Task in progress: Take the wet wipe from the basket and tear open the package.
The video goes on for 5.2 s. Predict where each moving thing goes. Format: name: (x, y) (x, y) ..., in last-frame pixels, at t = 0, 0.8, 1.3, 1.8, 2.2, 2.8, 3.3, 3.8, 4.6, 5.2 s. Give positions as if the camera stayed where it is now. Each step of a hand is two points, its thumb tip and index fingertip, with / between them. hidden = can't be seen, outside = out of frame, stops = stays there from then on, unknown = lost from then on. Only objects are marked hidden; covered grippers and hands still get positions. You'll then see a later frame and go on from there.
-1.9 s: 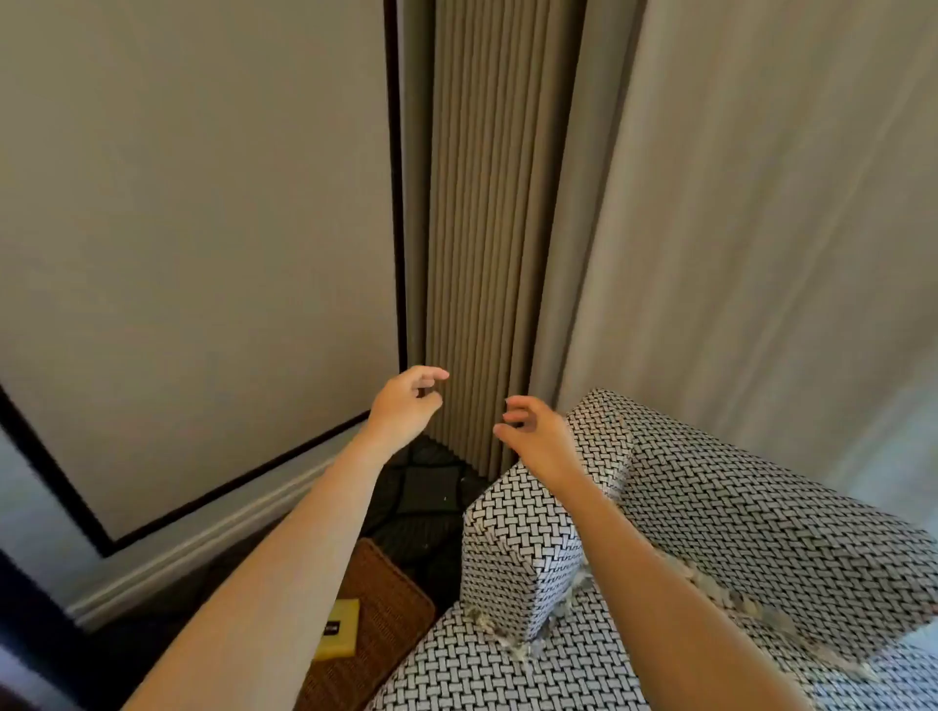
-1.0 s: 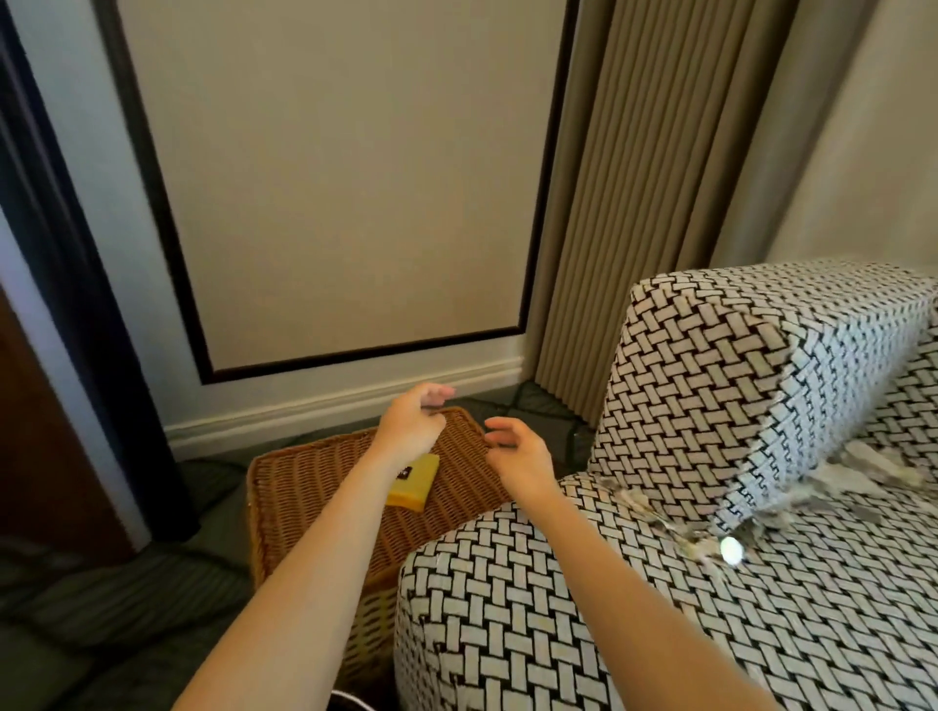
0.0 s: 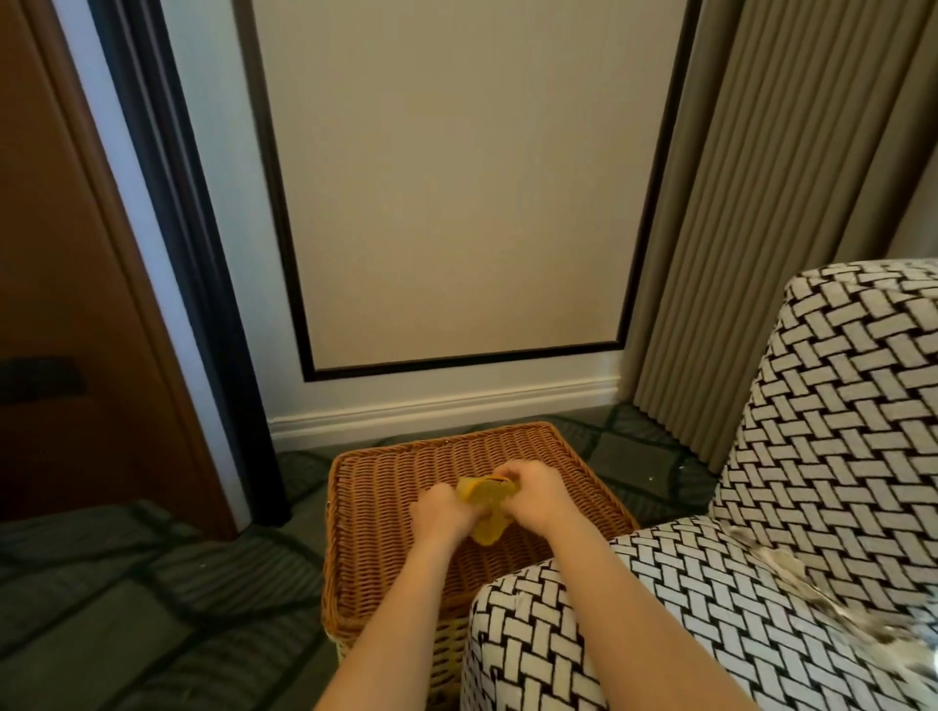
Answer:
yellow zip pouch with black label: (487, 506) (771, 687) outside stops
handful of silver coins: outside outside outside outside outside (927, 658) (892, 664) outside outside (918, 648)
left hand: (481, 498)/(457, 505) (779, 569)/(718, 466) (822, 578)/(800, 551) (924, 637)/(881, 597) (896, 632)/(858, 578) (851, 576)/(856, 566) (899, 574)/(891, 540) (852, 588)/(855, 573) (762, 547)/(754, 527) (841, 540)/(847, 527)
right hand: (503, 494)/(490, 473) (739, 529)/(718, 507) outside outside outside outside (885, 628)/(873, 594) (911, 611)/(879, 583) (862, 588)/(851, 560) (861, 619)/(836, 574)

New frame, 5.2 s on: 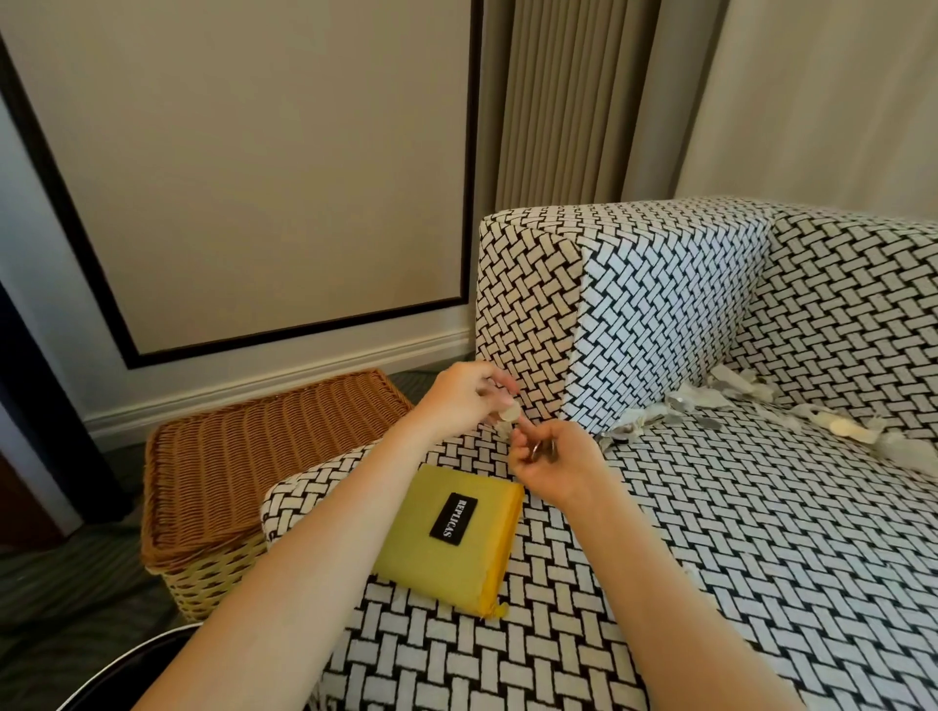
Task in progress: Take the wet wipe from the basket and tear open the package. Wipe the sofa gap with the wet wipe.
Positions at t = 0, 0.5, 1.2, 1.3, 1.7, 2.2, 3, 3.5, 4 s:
yellow zip pouch with black label: (450, 537) (450, 537) (474, 481) (475, 472) (487, 481) (487, 482) (502, 517) stops
left hand: (514, 397)/(520, 389) (530, 413)/(510, 401) (525, 422)/(499, 432) (516, 413)/(505, 428) (518, 420)/(524, 427) (516, 417)/(515, 426) (561, 447)/(578, 439) (577, 458)/(575, 452) (590, 443)/(620, 418)
right hand: (519, 441)/(509, 419) (522, 418)/(516, 413) (527, 416)/(522, 397) (532, 416)/(522, 398) (522, 428)/(500, 413) (531, 425)/(519, 405) (635, 450)/(620, 439) (606, 440)/(614, 420) (642, 429)/(637, 426)

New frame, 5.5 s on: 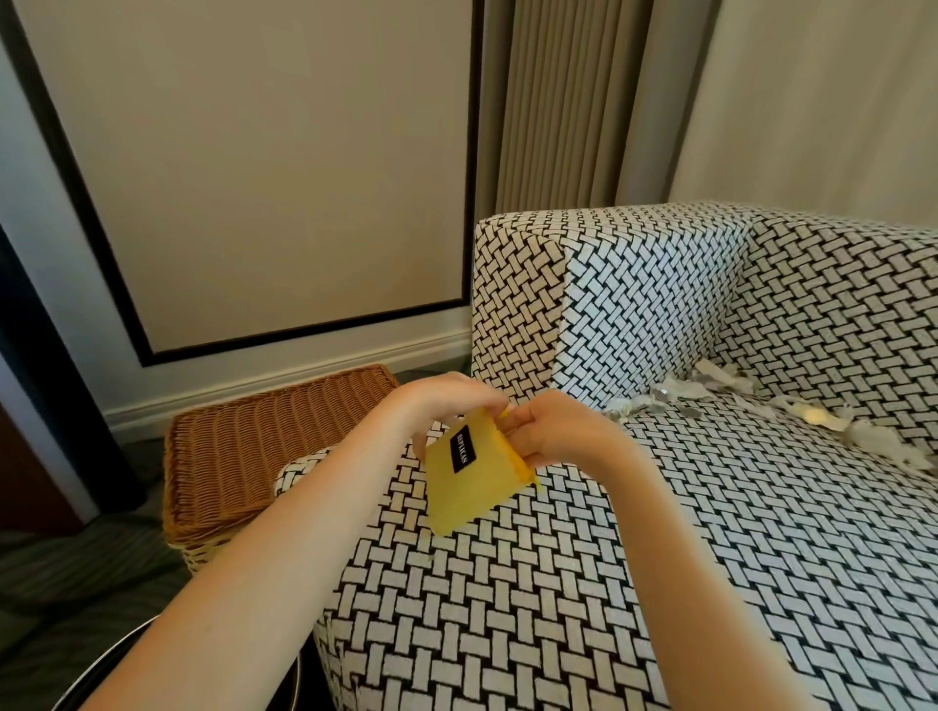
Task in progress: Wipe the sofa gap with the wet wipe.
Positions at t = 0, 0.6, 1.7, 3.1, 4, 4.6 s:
yellow zip pouch with black label: (473, 471) (492, 483) (492, 483) (486, 476) (415, 480) (415, 480)
bunch of crumpled white paper scraps: (623, 406) (623, 406) (515, 393) (475, 404) (454, 388) (445, 417)
left hand: (497, 416)/(503, 418) (505, 414)/(487, 393) (528, 408)/(516, 380) (491, 394)/(504, 390) (478, 374)/(487, 377) (468, 403)/(465, 405)
right hand: (505, 451)/(487, 444) (520, 427)/(514, 408) (536, 399)/(529, 401) (527, 473)/(507, 451) (489, 382)/(473, 372) (480, 439)/(478, 399)

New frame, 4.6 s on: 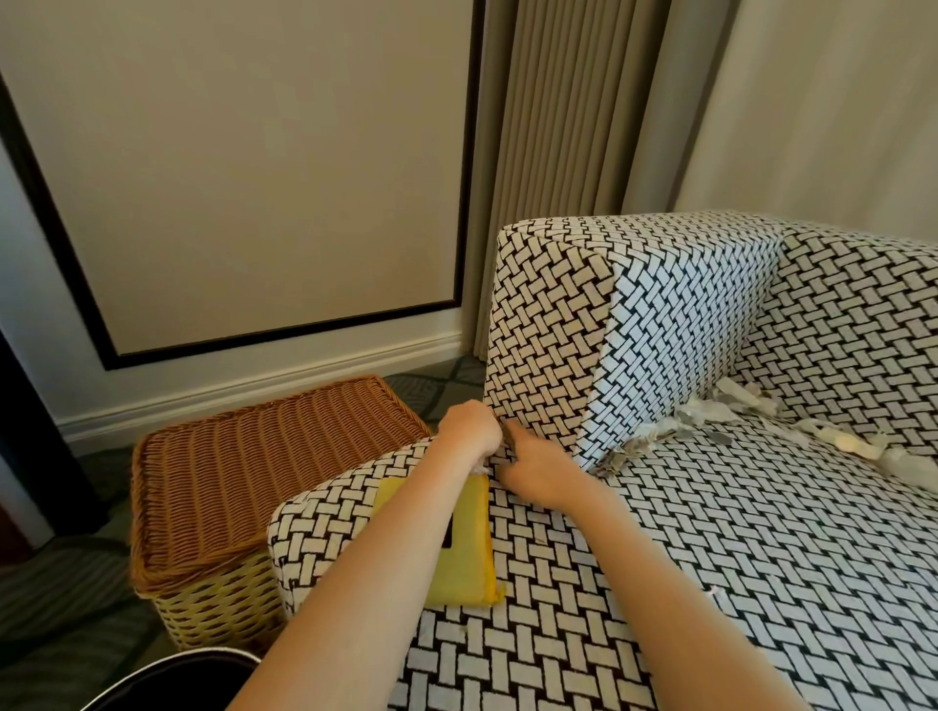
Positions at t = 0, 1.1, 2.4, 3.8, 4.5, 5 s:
bunch of crumpled white paper scraps: (484, 463) (463, 458) (508, 416) (611, 461) (616, 468) (604, 455)
left hand: (483, 427)/(478, 428) (472, 441)/(475, 449) (502, 427)/(513, 415) (595, 465)/(586, 472) (618, 502)/(597, 491) (580, 472)/(574, 467)
right hand: (500, 470)/(494, 422) (507, 480)/(481, 415) (574, 473)/(553, 452) (646, 427)/(647, 414) (655, 433)/(646, 422) (578, 465)/(645, 426)

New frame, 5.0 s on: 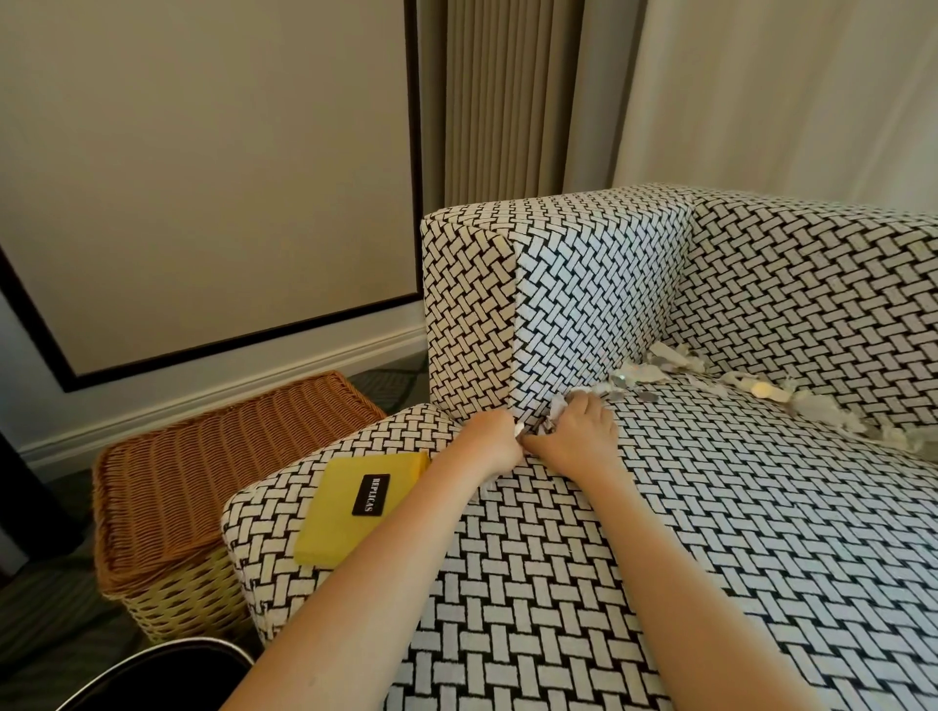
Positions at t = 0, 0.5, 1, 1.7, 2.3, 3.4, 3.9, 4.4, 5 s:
bunch of crumpled white paper scraps: (542, 422) (526, 430) (545, 433) (543, 427) (575, 435) (545, 422) (538, 420) (532, 436) (407, 396)
left hand: (517, 439)/(513, 436) (512, 433)/(510, 436) (514, 423)/(523, 433) (538, 419)/(547, 423) (555, 445)/(571, 446) (546, 414)/(535, 426) (539, 413)/(538, 427) (520, 418)/(549, 421) (385, 363)/(402, 349)
right hand: (515, 433)/(578, 392) (556, 413)/(566, 405) (562, 397)/(562, 408) (511, 421)/(519, 428) (575, 429)/(584, 431) (543, 432)/(539, 447) (542, 431)/(540, 431) (534, 420)/(521, 434) (427, 353)/(413, 361)

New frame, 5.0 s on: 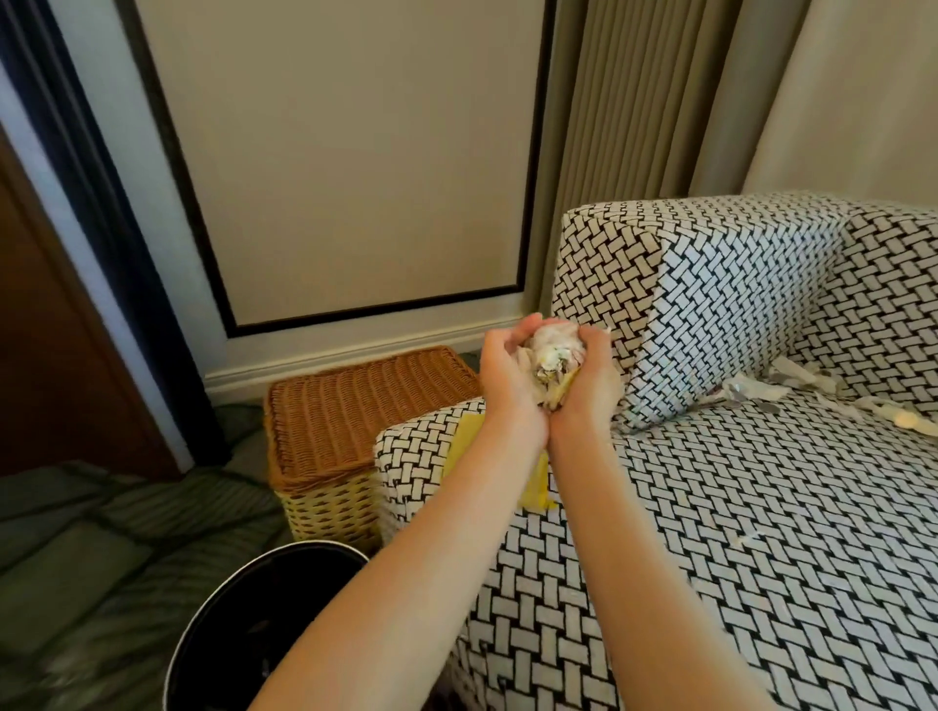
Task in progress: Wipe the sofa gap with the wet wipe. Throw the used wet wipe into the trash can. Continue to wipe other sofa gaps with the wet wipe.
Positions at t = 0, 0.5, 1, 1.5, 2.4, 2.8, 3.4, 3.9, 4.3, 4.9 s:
bunch of crumpled white paper scraps: (553, 362) (349, 411) (306, 563) (315, 611) (315, 611) (315, 611) (315, 611) (315, 611) (315, 611) hidden
left hand: (528, 335)/(548, 323) (311, 391)/(335, 378) (245, 525)/(275, 513) (250, 572)/(295, 595) (384, 348)/(425, 350) (564, 353)/(599, 364) (695, 432)/(713, 433) (664, 430)/(678, 430) (642, 427)/(659, 409) (715, 401)/(715, 390)
right hand: (564, 330)/(553, 335) (352, 380)/(335, 384) (324, 519)/(301, 530) (305, 569)/(295, 590) (441, 353)/(411, 352) (622, 366)/(584, 360) (717, 541)/(699, 511) (710, 475)/(708, 476) (690, 452)/(685, 427) (761, 397)/(762, 380)

